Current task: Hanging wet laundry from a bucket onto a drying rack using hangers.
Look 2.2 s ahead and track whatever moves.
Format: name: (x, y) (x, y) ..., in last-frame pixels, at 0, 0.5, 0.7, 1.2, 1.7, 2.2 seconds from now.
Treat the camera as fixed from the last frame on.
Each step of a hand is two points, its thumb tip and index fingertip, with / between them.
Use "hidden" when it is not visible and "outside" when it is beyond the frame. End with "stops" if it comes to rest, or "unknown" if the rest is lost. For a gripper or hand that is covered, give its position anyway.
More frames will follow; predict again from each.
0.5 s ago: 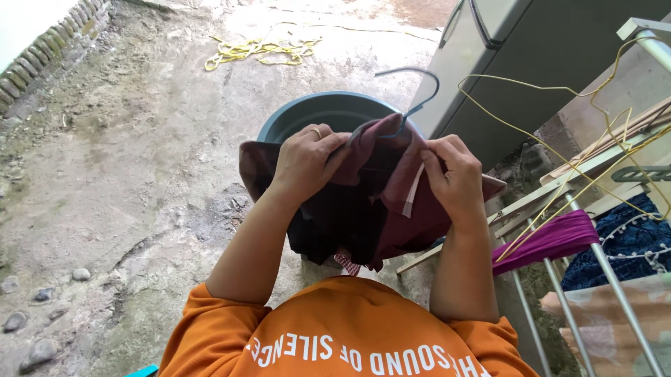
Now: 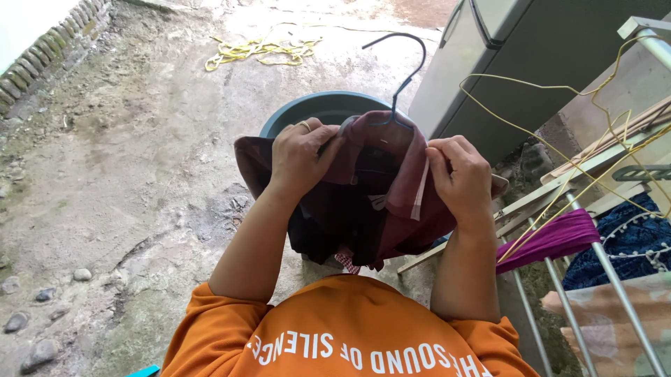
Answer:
maroon and black collared shirt: (367, 195) (368, 194) (372, 194) (380, 179) (389, 170) (395, 158)
blue wire hanger: (394, 105) (401, 106) (414, 108) (467, 99) (482, 101) (518, 121)
left hand: (343, 137)/(337, 133) (348, 138)/(343, 133) (348, 144)/(346, 125) (332, 164)/(281, 125) (372, 226)/(362, 183) (372, 195)/(368, 186)
right hand: (428, 150)/(425, 148) (427, 157)/(428, 154) (439, 157)/(440, 154) (470, 158)/(469, 157) (477, 157)/(474, 157) (490, 168)/(479, 171)

